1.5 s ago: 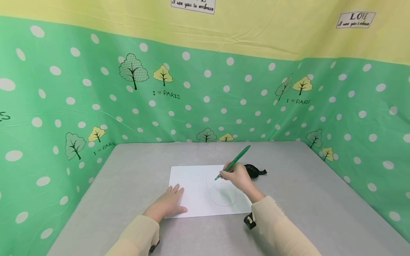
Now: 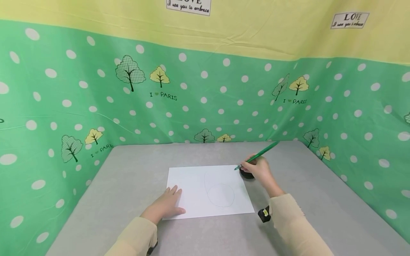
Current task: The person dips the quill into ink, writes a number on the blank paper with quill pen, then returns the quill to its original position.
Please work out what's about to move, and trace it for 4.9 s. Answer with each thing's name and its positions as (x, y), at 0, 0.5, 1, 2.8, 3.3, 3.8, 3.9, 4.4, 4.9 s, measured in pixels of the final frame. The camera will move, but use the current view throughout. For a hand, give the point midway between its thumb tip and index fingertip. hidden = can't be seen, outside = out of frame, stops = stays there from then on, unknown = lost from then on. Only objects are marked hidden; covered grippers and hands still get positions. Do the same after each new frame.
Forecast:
green feather quill pen: (257, 156) (263, 156) (270, 159) (282, 163) (282, 164) (275, 165) (274, 168) (268, 179) (266, 184)
right hand: (242, 164) (247, 165) (255, 166) (267, 171) (268, 169) (267, 168) (269, 167) (266, 167) (263, 172)

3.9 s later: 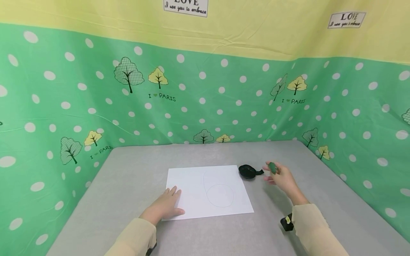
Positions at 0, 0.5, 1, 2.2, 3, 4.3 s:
green feather quill pen: (272, 168) (267, 179) (265, 184) (266, 190) (265, 191) hidden
right hand: (267, 167) (264, 167) (262, 172) (262, 182) (261, 184) unknown

